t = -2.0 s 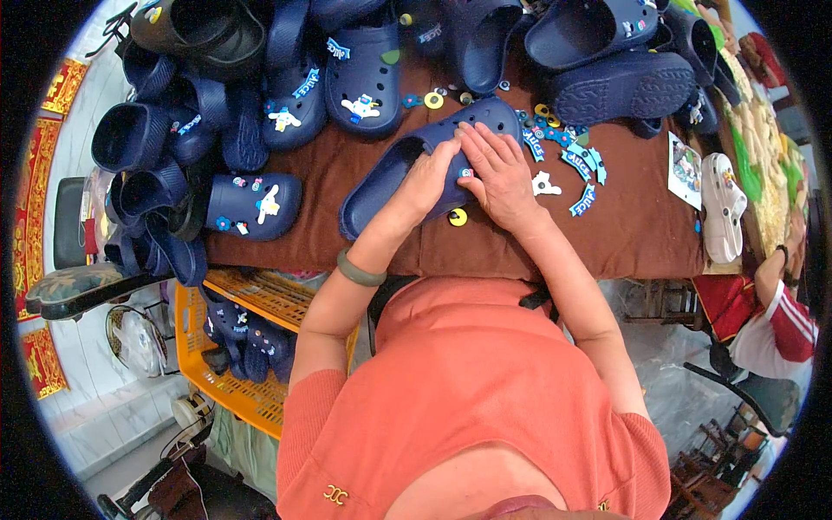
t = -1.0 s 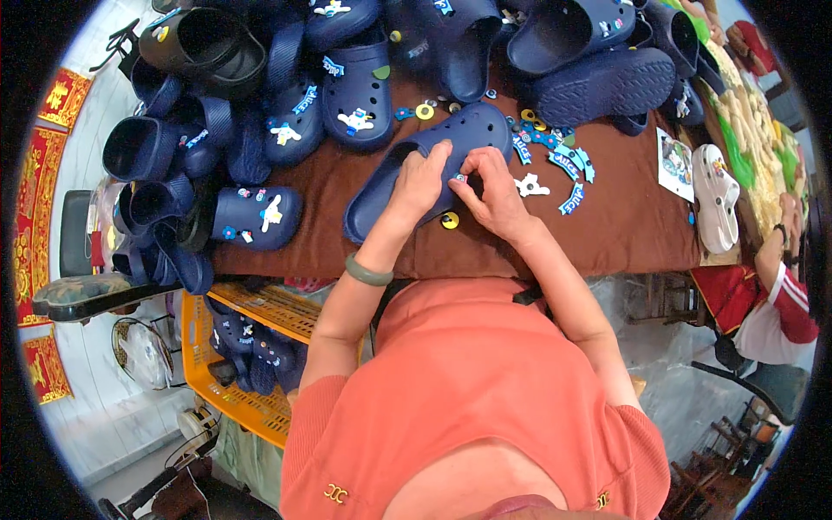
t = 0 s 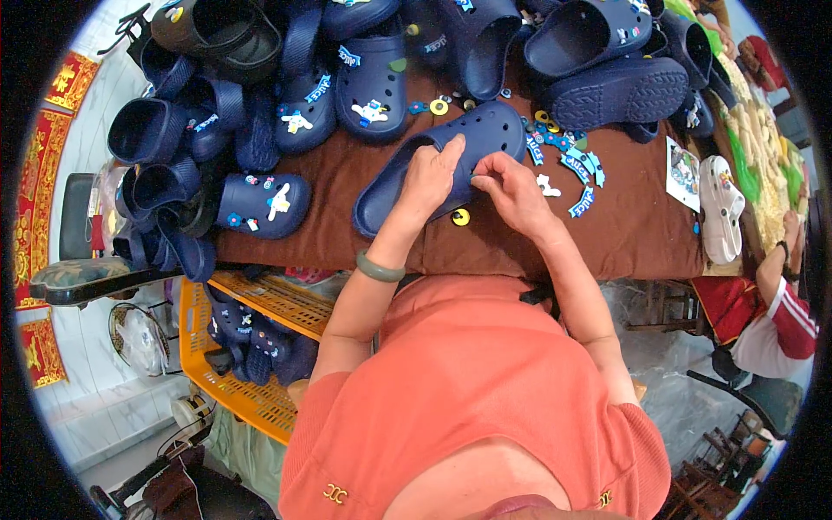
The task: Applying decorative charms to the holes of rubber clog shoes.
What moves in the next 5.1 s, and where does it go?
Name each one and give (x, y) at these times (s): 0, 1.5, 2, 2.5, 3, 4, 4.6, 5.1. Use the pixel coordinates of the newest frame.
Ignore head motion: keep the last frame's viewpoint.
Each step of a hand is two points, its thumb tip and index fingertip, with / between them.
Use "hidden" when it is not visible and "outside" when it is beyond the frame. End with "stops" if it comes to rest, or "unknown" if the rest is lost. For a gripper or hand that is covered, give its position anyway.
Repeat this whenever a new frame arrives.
navy clog with Alice banner and charms added: (439, 166) (429, 184) (427, 184) (428, 183) (429, 181) (431, 182) (428, 182) (438, 181)
white cartoon dog charm: (547, 186) (543, 146) (501, 152) (501, 149) (501, 148) (502, 152) (504, 152) (506, 138)
small blue and pink charm: (476, 181) (512, 201) stops
left hand: (457, 135)/(448, 171) (441, 164)/(443, 180) (444, 164)/(437, 185) (448, 165)/(444, 180) (448, 164)/(443, 181) (454, 164)/(438, 185) (446, 163)/(443, 182) (443, 129)/(475, 137)
right hand: (476, 180)/(481, 175) (541, 158)/(545, 147) (509, 167)/(511, 149) (500, 156)/(496, 123) (501, 161)/(492, 125) (503, 159)/(498, 124) (504, 163)/(513, 139) (499, 148)/(501, 119)

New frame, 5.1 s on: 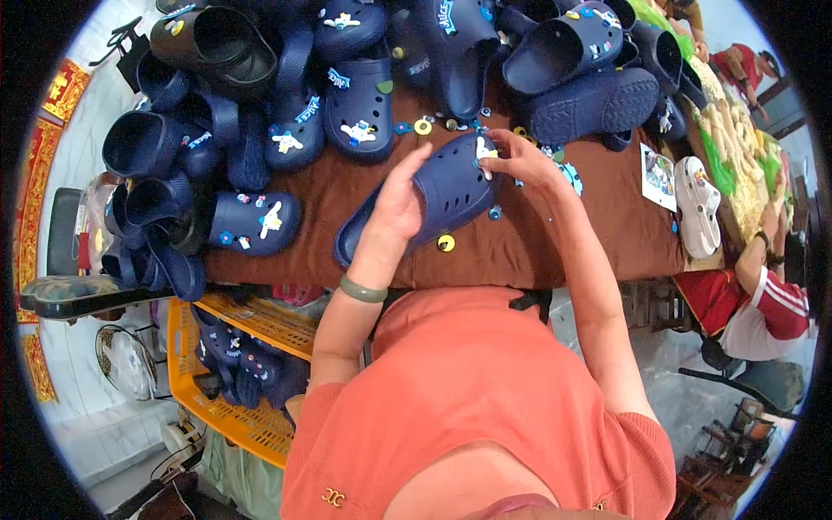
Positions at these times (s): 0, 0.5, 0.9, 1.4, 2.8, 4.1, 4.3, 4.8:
white cartoon dog charm: (485, 153) (507, 148) (491, 154) (497, 165) (487, 158) stops
small blue and pink charm: (494, 213) (494, 213) (494, 213) (494, 213) (507, 200) (468, 199) stops
left hand: (427, 147)/(457, 154) (433, 158)/(464, 155) (427, 159)/(457, 156) (451, 188)/(470, 182) (439, 175)/(447, 184) (453, 196)/(453, 192) (439, 171)/(436, 198) (435, 169)/(430, 204)
right hand: (479, 163)/(480, 136) (506, 152)/(504, 138) (495, 152)/(492, 148) (492, 168)/(492, 137) (508, 208)/(506, 199) (468, 200)/(485, 217) (468, 204)/(484, 221) (454, 259)/(446, 242)

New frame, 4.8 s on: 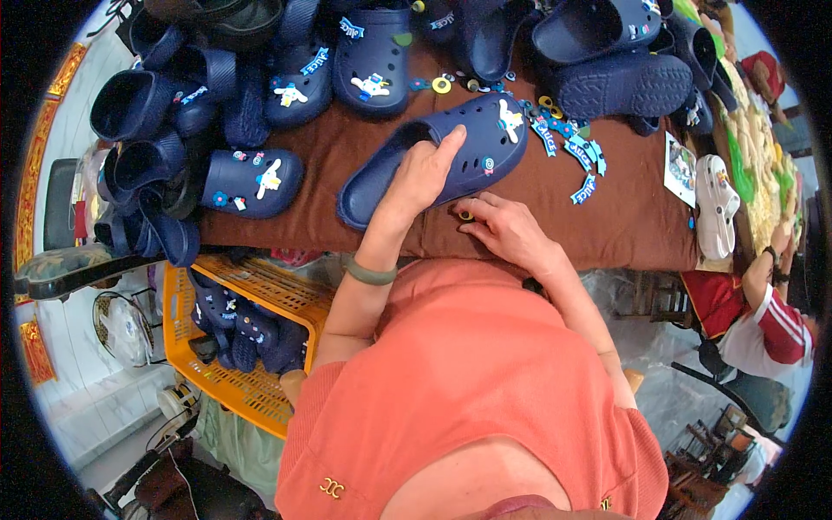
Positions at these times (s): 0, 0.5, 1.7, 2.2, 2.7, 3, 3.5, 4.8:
round yellow charm: (465, 216) (476, 190) (470, 173) (467, 171) (479, 160) (508, 163) (495, 164) (476, 163)
left hand: (454, 131)/(444, 169) (454, 129)/(451, 166) (463, 175)/(451, 160) (469, 176)/(458, 156) (465, 153)/(455, 162) (460, 150)/(452, 170) (460, 151)/(450, 167) (474, 176)/(457, 163)
right hand: (466, 230)/(460, 211) (482, 199)/(479, 181) (478, 178)/(482, 166) (485, 178)/(485, 167) (487, 168)/(486, 148) (510, 174)/(503, 154) (498, 175)/(494, 154) (484, 175)/(483, 158)

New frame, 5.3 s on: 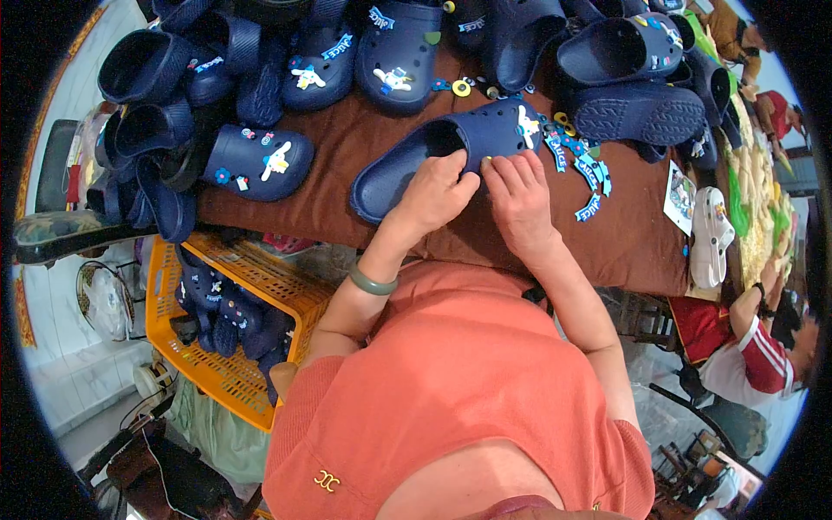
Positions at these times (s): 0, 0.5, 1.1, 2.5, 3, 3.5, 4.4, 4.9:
navy clog with Alice banner and charms added: (446, 156) (432, 173) (440, 182) (433, 186) (433, 185) (433, 184) (432, 186) (438, 184)
white cartoon dog charm: (526, 126) (514, 161) (515, 177) hidden (521, 188) hidden hidden hidden
small blue and pink charm: hidden (474, 202) (472, 213) (483, 218) stops
round yellow charm: (487, 160) (455, 195) (449, 205) (464, 214) (465, 208) (461, 210) (464, 209) (457, 207)
blue Alice banner charm: (602, 174) (602, 174) (594, 178) (498, 149) (493, 154) (502, 154) (471, 148) (474, 148)
left hand: (475, 176)/(460, 174) (451, 191)/(430, 195) (449, 161)/(459, 171) (467, 176)/(465, 182) (469, 169)/(458, 182) (460, 173)/(460, 182) stops
right hand: (492, 182)/(486, 162) (526, 181)/(531, 167) (594, 181)/(601, 173) (516, 163)/(513, 151) (514, 171)/(508, 151) (502, 174)/(507, 154) (496, 168)/(485, 151) (495, 177)/(494, 152)

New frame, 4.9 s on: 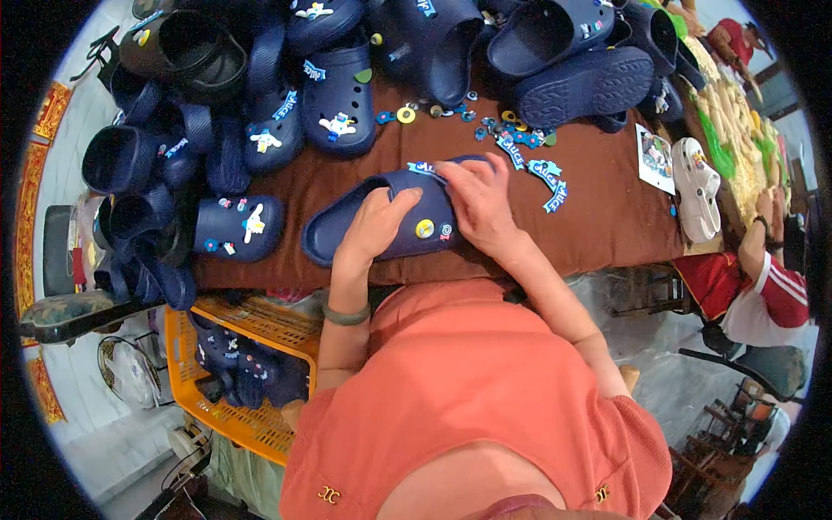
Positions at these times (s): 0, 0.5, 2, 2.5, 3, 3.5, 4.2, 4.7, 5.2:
navy clog with Alice banner and charms added: (400, 212) (403, 209) (414, 206) (396, 133) (436, 142) outside outside stops
white cartoon dog charm: hidden (484, 186) (482, 179) (397, 46) (426, 47) outside outside stops
small blue and pink charm: (446, 231) (442, 229) (429, 226) (427, 105) (468, 99) hidden hidden hidden hidden
round yellow charm: (424, 229) (422, 227) (416, 226) (420, 131) (471, 119) (537, 26) outside stops
blue Alice banner charm: (426, 169) (429, 169) (414, 169) (347, 109) (394, 109) hidden hidden hidden hidden
navy clog with blue flower charm: (650, 34) (650, 34) (650, 34) (650, 34) (650, 34) (650, 34) (647, 35) (664, 16) (440, 55)
left hand: (414, 193)/(417, 203) (409, 186)/(413, 199) (355, 187)/(357, 174) (361, 159)/(353, 138) (408, 207)/(425, 182) (456, 206)/(463, 185) (443, 214)/(446, 196) (513, 182)/(496, 138) (470, 113)/(447, 80)
right hand: (453, 192)/(443, 169) (489, 178)/(488, 165) (470, 177)/(476, 160) (427, 248)/(456, 166) (477, 208)/(495, 151) outside (630, 101)/(651, 118) (679, 82)/(678, 66) (657, 54)/(668, 31)

